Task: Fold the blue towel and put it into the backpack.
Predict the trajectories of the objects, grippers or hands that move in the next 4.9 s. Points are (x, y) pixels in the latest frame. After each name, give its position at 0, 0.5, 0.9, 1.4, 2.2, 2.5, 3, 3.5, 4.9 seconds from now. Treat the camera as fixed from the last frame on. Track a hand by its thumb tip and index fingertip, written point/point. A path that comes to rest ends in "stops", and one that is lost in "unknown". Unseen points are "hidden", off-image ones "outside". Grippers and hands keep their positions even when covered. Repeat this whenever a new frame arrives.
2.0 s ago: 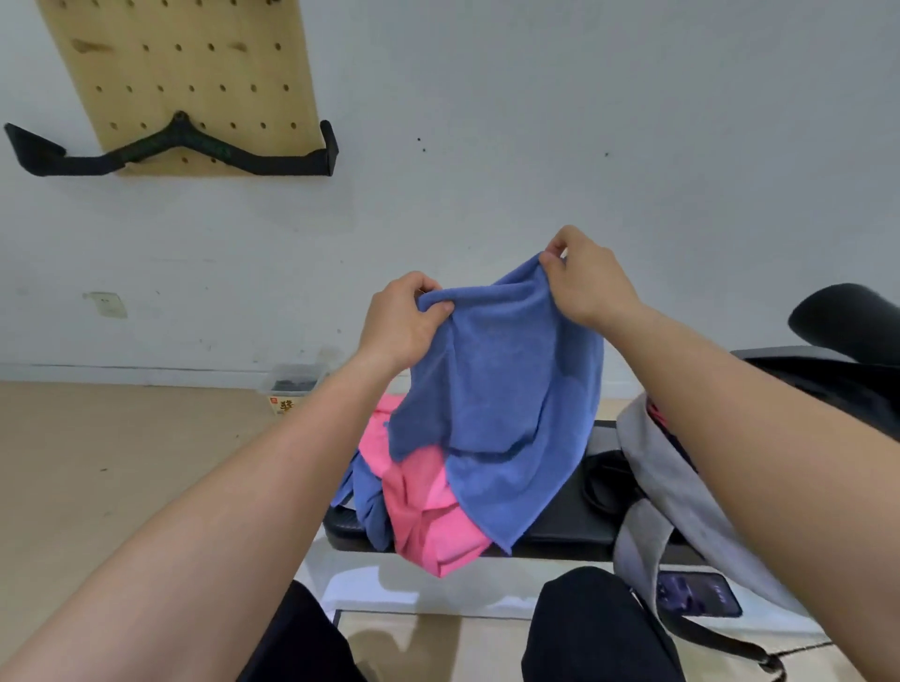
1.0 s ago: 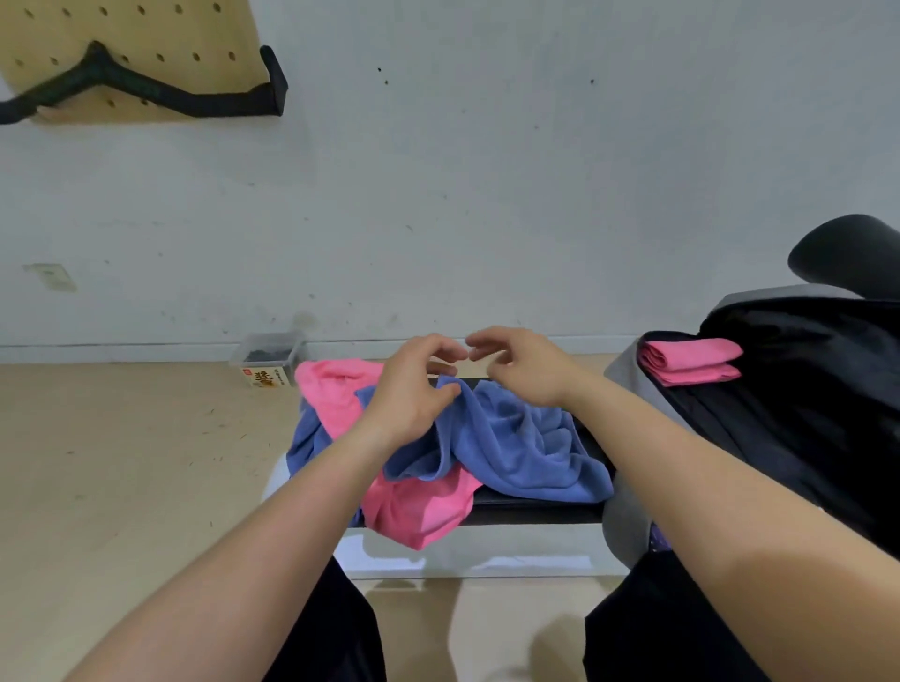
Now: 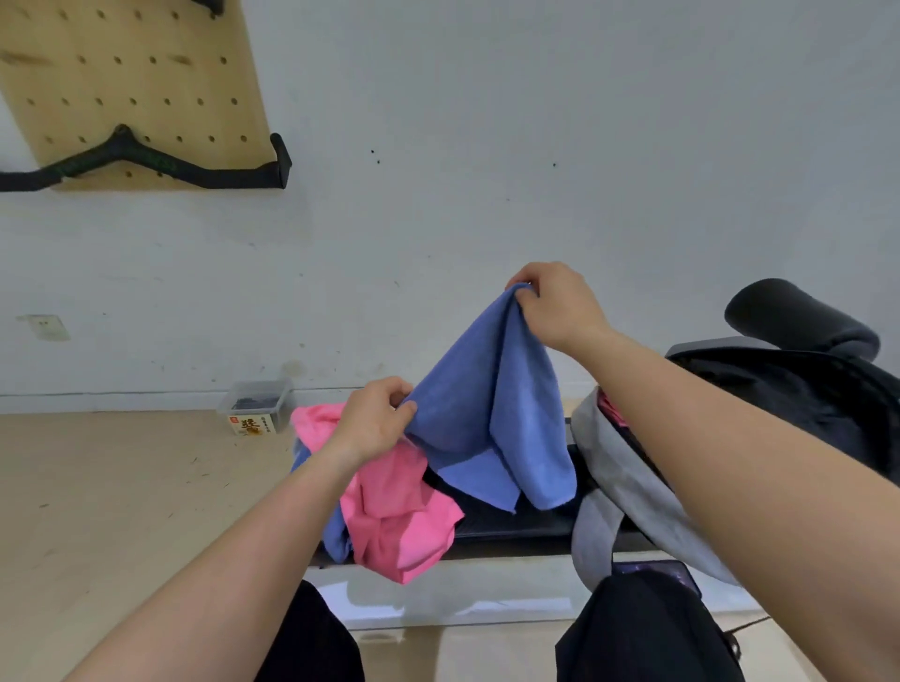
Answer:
blue towel: (495, 401) (457, 364) (488, 430) (457, 409) (473, 435) (475, 451) (448, 451) (457, 449) (442, 440)
left hand: (408, 406)/(414, 408) (354, 269)/(372, 269) (484, 379)/(486, 380) (409, 344)/(413, 349) (403, 373)/(400, 371) (427, 409)/(440, 397) (443, 436)/(427, 442) (447, 450)/(454, 428) (449, 457)/(454, 448)
right hand: (529, 287)/(506, 295) (553, 271)/(550, 282) (487, 357)/(506, 358) (508, 381)/(510, 376) (552, 387)/(548, 387) (494, 402)/(515, 404) (464, 459)/(462, 434) (466, 447)/(468, 442) (462, 459)/(466, 439)

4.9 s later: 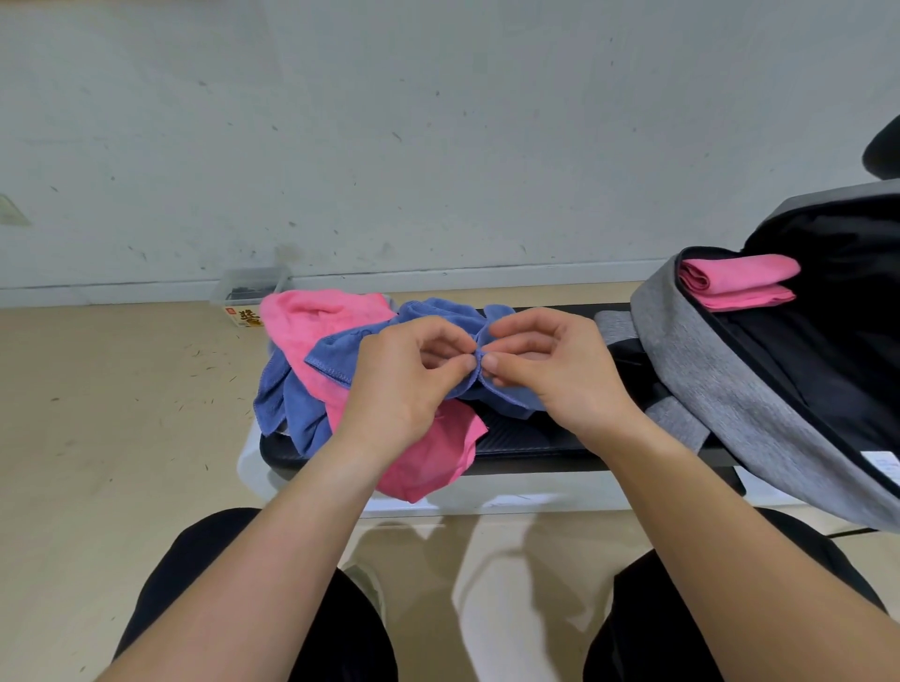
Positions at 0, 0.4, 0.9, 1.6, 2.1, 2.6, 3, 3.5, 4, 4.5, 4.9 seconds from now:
blue towel: (457, 337) (448, 325) (445, 340) (450, 342) (439, 365) (412, 402) (406, 392) (416, 358) (416, 373) (432, 330) (497, 186)
left hand: (467, 361)/(475, 350) (490, 383)/(488, 364) (491, 416)/(490, 398) (461, 393)/(457, 375) (322, 311)/(334, 303) (370, 227)/(391, 196) (340, 223)/(363, 206) (264, 199)/(281, 189) (265, 219)/(285, 211) (235, 152)/(256, 132) outside
right hand: (486, 364)/(491, 337) (478, 370)/(494, 333) (482, 412)/(467, 394) (474, 383)/(481, 389) (511, 365)/(558, 329) (466, 289)/(470, 289) (470, 274)/(450, 273) (613, 299)/(589, 298) (641, 304)/(613, 321) (660, 196)/(687, 198) outside

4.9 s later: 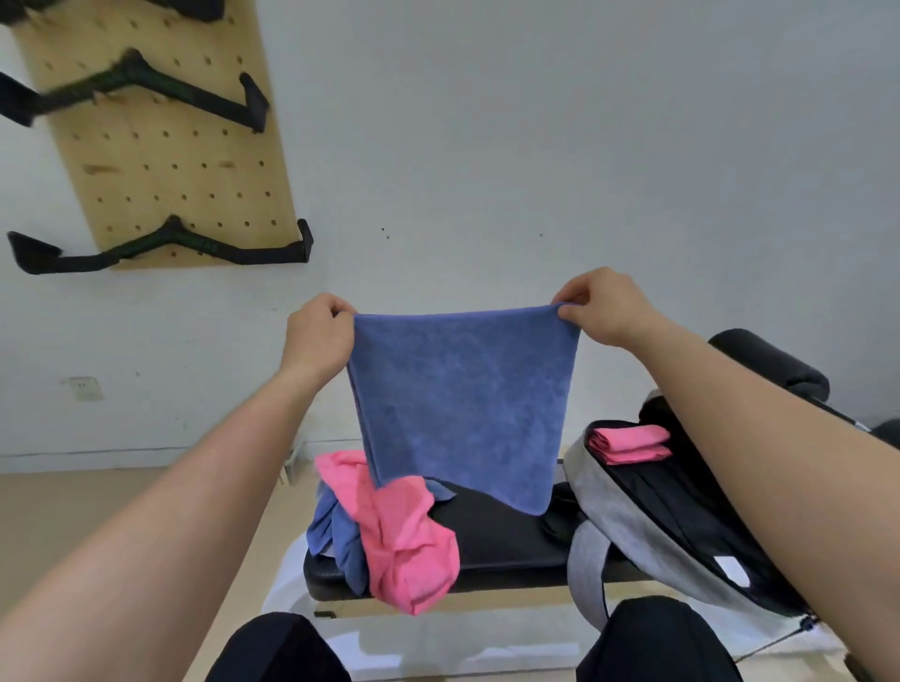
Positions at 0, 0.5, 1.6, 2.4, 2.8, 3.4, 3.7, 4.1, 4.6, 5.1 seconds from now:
blue towel: (464, 401) (470, 443) (480, 494) (469, 513) (491, 507) stops
left hand: (333, 316)/(350, 316) (347, 346)/(360, 335) (398, 428)/(410, 431) (388, 539)/(404, 524) (401, 526)/(414, 496) (413, 548)/(395, 547) (413, 542)/(397, 537) (397, 545)/(392, 548) (399, 547)/(391, 543) (398, 550)/(398, 550)
right hand: (568, 305)/(554, 302) (561, 330)/(553, 331) (565, 449)/(561, 451) (524, 527)/(528, 528) (415, 534)/(415, 511) (427, 526)/(426, 523) (427, 521)/(432, 522) (437, 518)/(438, 522) (430, 517)/(431, 517) (428, 523)/(430, 522)

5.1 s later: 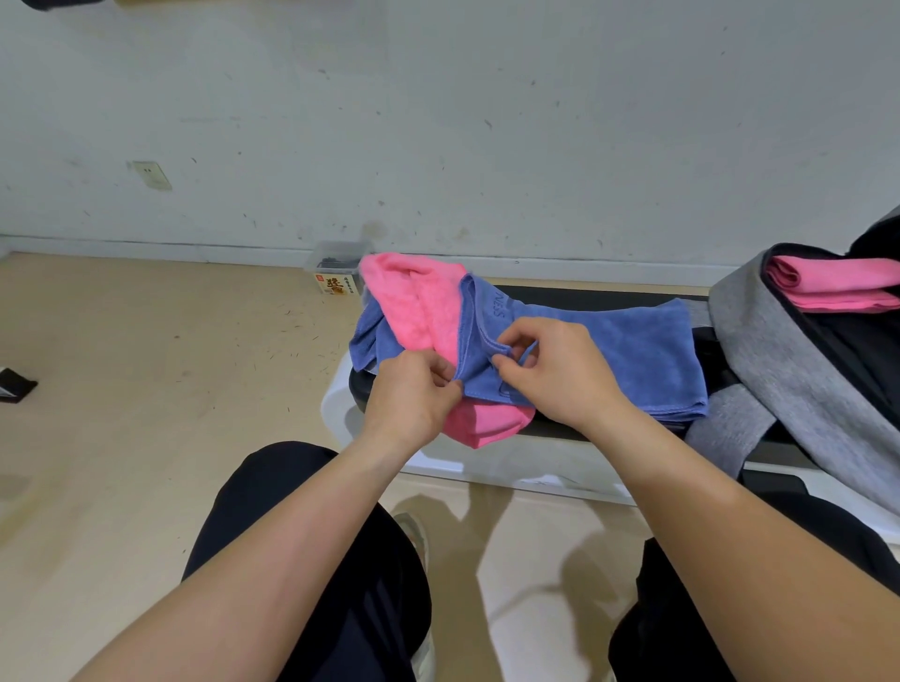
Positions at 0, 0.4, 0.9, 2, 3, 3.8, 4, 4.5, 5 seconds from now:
blue towel: (598, 345) (586, 350) (585, 353) (578, 333) (659, 332) (616, 316) (614, 307) (603, 345) (597, 312)
left hand: (455, 382)/(455, 382) (462, 374)/(455, 357) (453, 377)/(468, 347) (507, 296)/(498, 265) (579, 68)/(540, 76) (598, 173)/(604, 151) (564, 201)/(559, 184) (565, 241)/(564, 229) (556, 227)/(566, 213)
right hand: (498, 357)/(501, 356) (476, 384)/(477, 379) (475, 390)/(463, 359) (558, 262)/(559, 261) (725, 73)/(735, 80) (667, 257)/(659, 221) (693, 239)/(690, 195) (663, 256)/(648, 235) (664, 240)/(655, 229)

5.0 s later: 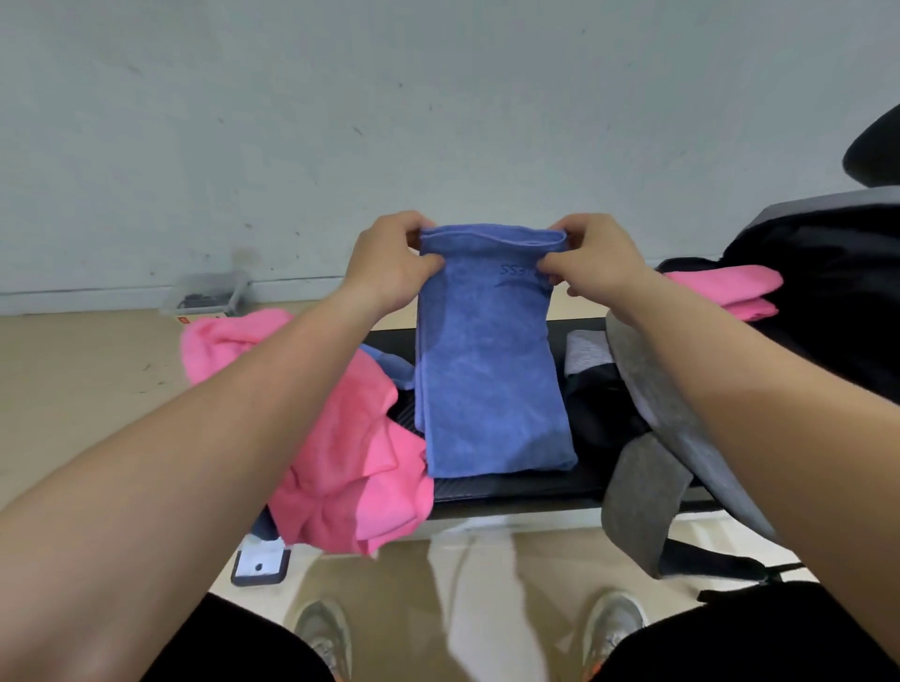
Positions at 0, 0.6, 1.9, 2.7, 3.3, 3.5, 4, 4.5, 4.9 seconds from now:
blue towel: (492, 359) (494, 405) (503, 407) (489, 421) (479, 421) (475, 420) (491, 419) (495, 427) (492, 419)
left hand: (433, 263)/(441, 246) (428, 457)/(451, 437) (420, 416)/(450, 359) (445, 445)/(448, 361) (429, 473)/(427, 398) (405, 444)/(423, 399) (462, 440)/(447, 442) (449, 414)/(452, 403) (485, 397)/(460, 351)
right hand: (553, 269)/(541, 259) (578, 450)/(568, 440) (512, 393)/(529, 418) (502, 387)/(531, 416) (497, 423)/(539, 445) (482, 443)/(531, 461) (484, 507)/(476, 438) (511, 424)/(516, 433) (501, 405)/(508, 350)

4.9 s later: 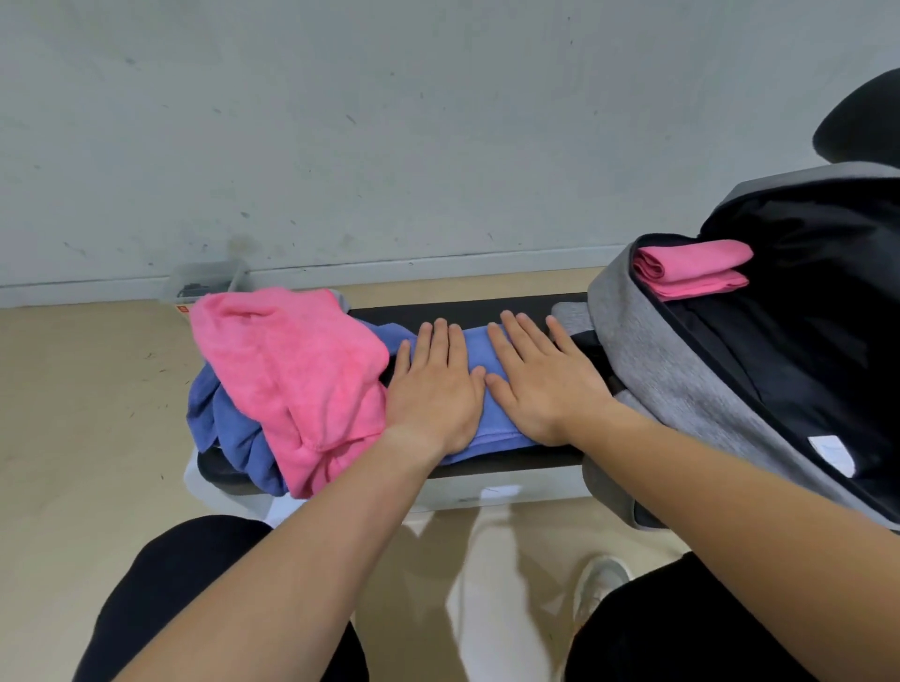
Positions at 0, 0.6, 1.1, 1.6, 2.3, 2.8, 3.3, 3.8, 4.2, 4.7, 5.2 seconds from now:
blue towel: (482, 387) (488, 386) (479, 367) (483, 382) (473, 390) (488, 388) (484, 394) (484, 394) (481, 396) (646, 321) (737, 316)
left hand: (475, 366)/(451, 325) (449, 364)/(445, 339) (448, 354)/(437, 324) (457, 407)/(448, 352) (453, 383)/(437, 394) (462, 356)/(464, 357) (464, 351)/(461, 351) (467, 350)/(461, 334) (467, 399)/(462, 352) (633, 303)/(586, 272) (728, 303)/(696, 271)
right hand: (490, 372)/(497, 323) (516, 383)/(493, 337) (513, 352)/(510, 323) (520, 391)/(511, 347) (486, 386)/(473, 344) (503, 350)/(505, 366) (487, 355)/(490, 332) (486, 354)/(487, 328) (496, 395)/(495, 352) (703, 324)/(707, 287) (784, 311)/(801, 308)

